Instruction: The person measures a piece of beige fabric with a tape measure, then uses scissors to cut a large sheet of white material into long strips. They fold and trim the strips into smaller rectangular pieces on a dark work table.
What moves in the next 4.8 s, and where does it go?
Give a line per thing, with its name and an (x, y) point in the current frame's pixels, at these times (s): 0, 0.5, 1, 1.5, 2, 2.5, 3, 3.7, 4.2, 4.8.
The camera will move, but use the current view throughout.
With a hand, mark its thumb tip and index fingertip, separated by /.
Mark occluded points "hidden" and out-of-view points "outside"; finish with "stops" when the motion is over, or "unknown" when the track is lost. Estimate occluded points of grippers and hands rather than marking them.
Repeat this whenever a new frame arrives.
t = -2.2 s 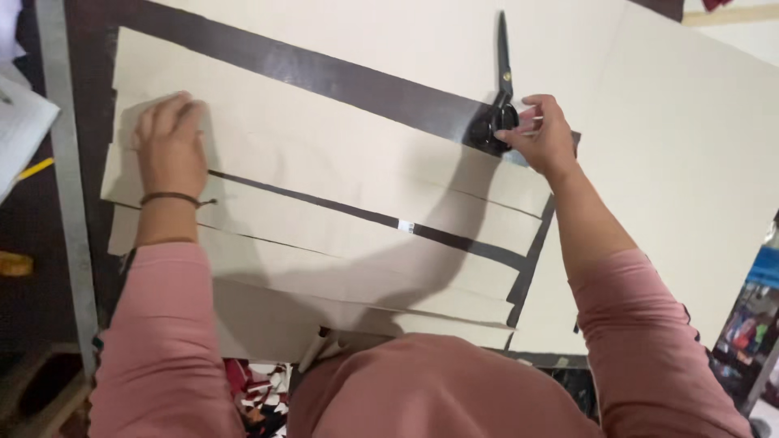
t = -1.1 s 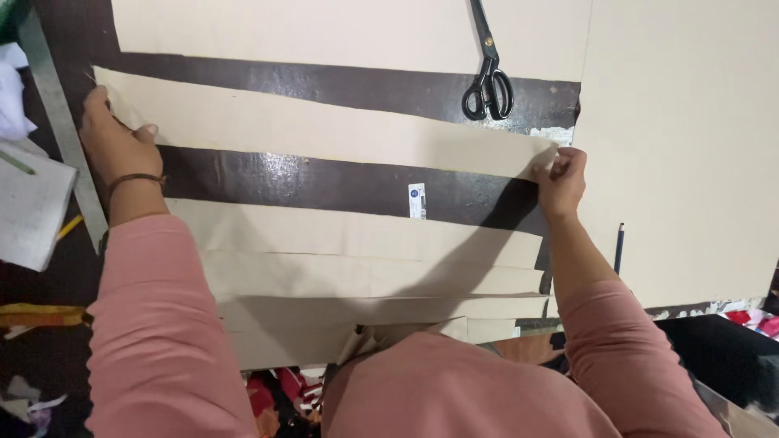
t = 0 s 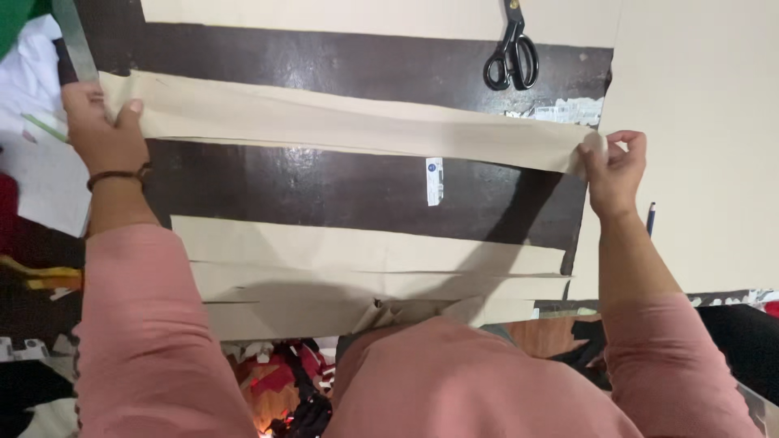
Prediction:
long beige fabric strip: (365, 251) (366, 247) (367, 201) (370, 269) (364, 230) (364, 230) (364, 230) hidden hidden hidden
long beige fabric strip: (359, 318) (359, 318) (359, 318) (359, 318) (359, 318) (372, 310) (363, 305) (377, 236) (374, 132) (378, 133)
left hand: (132, 102)/(102, 91) (196, 218)/(172, 196) (156, 227)/(139, 223) (206, 273)/(189, 269) (222, 290)/(189, 274) (226, 301)/(215, 306) (180, 300)/(175, 295) (221, 235)/(210, 224) (169, 126)/(151, 105) (383, 145)/(381, 119)
right hand: (586, 141)/(612, 140) (546, 245)/(564, 235) (569, 244)/(580, 239) (549, 275)/(558, 265) (507, 286)/(519, 288) (517, 318)/(519, 321) (543, 309)/(546, 312) (547, 241)/(556, 234) (583, 151)/(606, 146) (508, 173)/(516, 148)

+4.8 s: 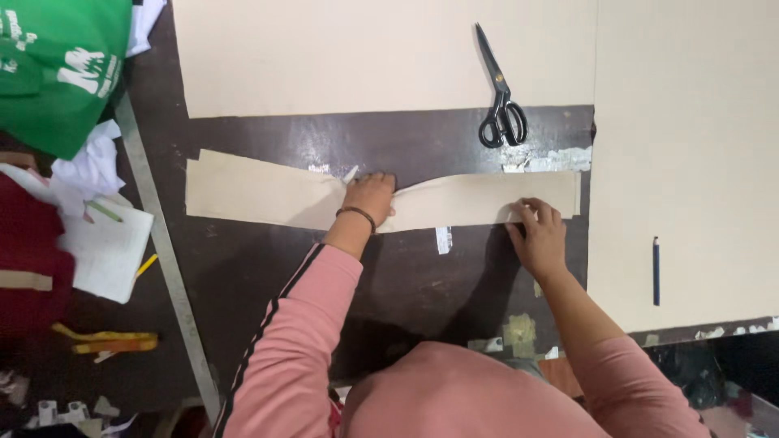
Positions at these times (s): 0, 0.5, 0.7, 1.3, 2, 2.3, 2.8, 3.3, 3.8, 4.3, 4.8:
black tailor scissors: (500, 92) (500, 92) (500, 92) (500, 92) (500, 92) (500, 92) (486, 112) (586, 179) (586, 152) (595, 133) (608, 104)
long beige fabric strip: (387, 202) (464, 308) (494, 340) outside outside hidden hidden hidden hidden hidden hidden
left hand: (393, 212)/(389, 189) (462, 324)/(462, 311) (519, 401)/(503, 377) outside (403, 240)/(407, 225) (375, 146)/(370, 137) (398, 88)/(372, 59) (564, 133)/(561, 100) stops
right hand: (509, 229)/(514, 207) (463, 351)/(484, 311) (512, 380)/(512, 363) outside outside outside (500, 146)/(513, 135) (615, 183)/(596, 199) (604, 160)/(602, 178) (605, 135)/(604, 159) (619, 109)/(613, 138)

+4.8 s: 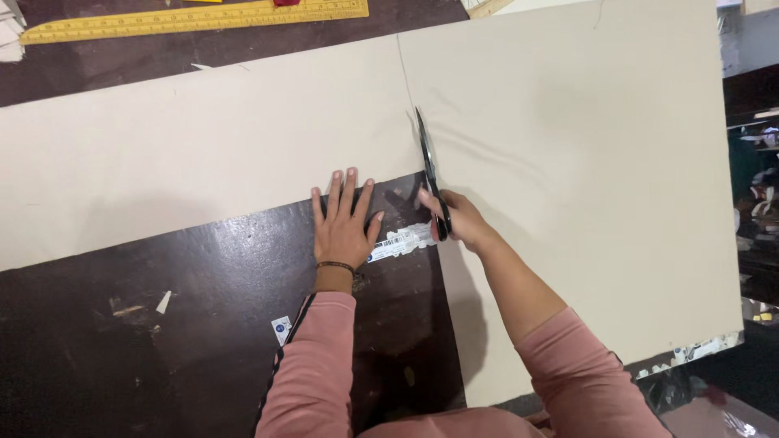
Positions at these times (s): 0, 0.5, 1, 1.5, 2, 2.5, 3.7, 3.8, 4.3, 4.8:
black tailor scissors: (431, 173) (426, 151) (420, 132) (418, 114) (409, 88) (491, 191) stops
wide beige fabric panel: (201, 146) (201, 146) (201, 146) (201, 146) (201, 146) (184, 148) (272, 343) (271, 350) (262, 361) (268, 348)
left hand: (383, 214)/(373, 180) (382, 215)/(373, 182) (382, 214)/(372, 182) (381, 214)/(371, 181) (380, 215)/(371, 181) (143, 221)/(115, 204) outside outside outside outside
right hand: (418, 192)/(430, 217) (411, 167)/(422, 196) (404, 148)/(420, 176) (398, 127)/(415, 152) (394, 103)/(413, 126) (476, 229)/(499, 202) (434, 320)/(432, 308) (423, 326)/(422, 308) (450, 287)/(450, 278) (433, 250)/(447, 240)

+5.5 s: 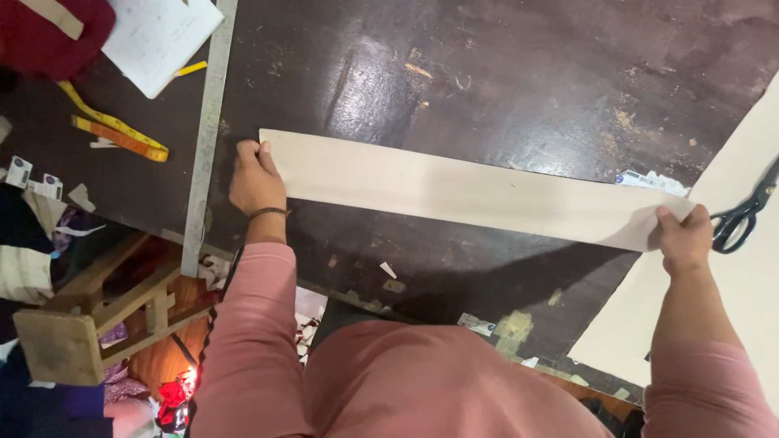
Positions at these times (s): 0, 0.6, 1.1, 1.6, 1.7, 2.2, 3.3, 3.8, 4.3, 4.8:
wide beige fabric panel: (469, 192) (459, 181) (449, 151) (449, 151) (449, 151) (449, 151) (481, 171) (483, 170) (489, 171) (490, 171)
stack of beige fabric rectangles: outside outside outside outside outside outside (428, 17) stops
left hand: (263, 144)/(257, 152) (276, 132)/(267, 137) (289, 109)/(279, 107) (299, 130)/(295, 150) (298, 123)/(293, 144) (294, 119)/(288, 122) (305, 129)/(298, 121) (295, 123)/(292, 119) stops
right hand: (661, 206)/(674, 212) (600, 205)/(617, 199) outside outside outside (390, 11)/outside (386, 149)/(392, 148) stops

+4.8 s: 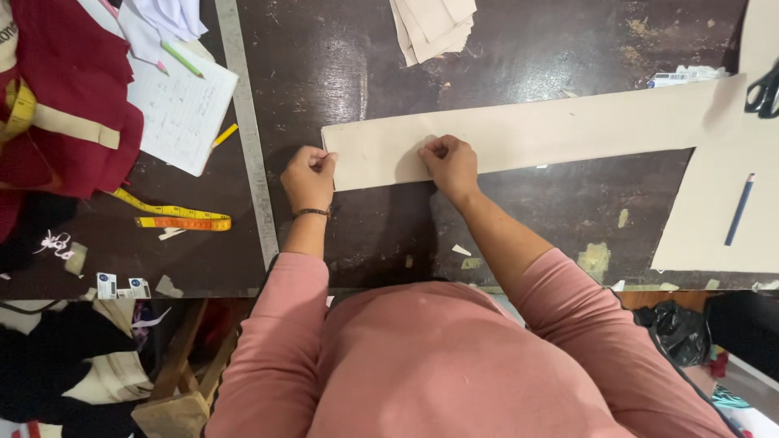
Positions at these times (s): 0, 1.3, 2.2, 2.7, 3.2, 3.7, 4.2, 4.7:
black tailor scissors: (766, 91) (753, 46) (510, 242) (436, 226) (437, 229) (435, 209) (432, 188) (432, 179)
wide beige fabric panel: (526, 134) (521, 133) (546, 142) stops
left hand: (334, 157)/(325, 156) (318, 167)/(310, 165) (426, 173)/(425, 135) (426, 171)/(424, 133) stops
right hand: (425, 153)/(429, 150) (744, 93)/(743, 99) (516, 271)/(512, 269) (424, 252)/(437, 265) (426, 250)/(441, 267) (423, 227)/(437, 248) (420, 210)/(435, 233) (420, 198)/(437, 221)

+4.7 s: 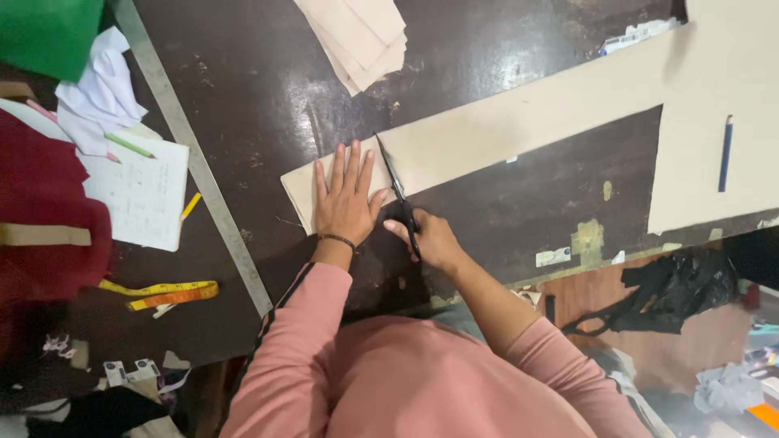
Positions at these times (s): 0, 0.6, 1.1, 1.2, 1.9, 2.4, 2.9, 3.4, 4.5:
black tailor scissors: (399, 195) (431, 251) (428, 328) (425, 334) (409, 331) (401, 324) (398, 312) (389, 287) (371, 198)
small folded beige fabric rectangle: (335, 185) (327, 233) (338, 247) (347, 246) (347, 246) (347, 246) (347, 246) (347, 246) (348, 216)
left hand: (387, 191)/(372, 152) (326, 231)/(306, 201) (370, 266)/(356, 233) (377, 269)/(363, 237) (385, 285)/(372, 252) (385, 289)/(376, 255) (384, 287)/(374, 254) (382, 286)/(373, 253) (325, 267)/(322, 247)
right hand: (386, 222)/(410, 239) (426, 283)/(441, 291) (438, 351)/(433, 356) (437, 359)/(428, 363) (429, 348)/(404, 358) (418, 340)/(404, 354) (415, 326)/(398, 343) (408, 300)/(390, 322) (399, 228)/(402, 212)

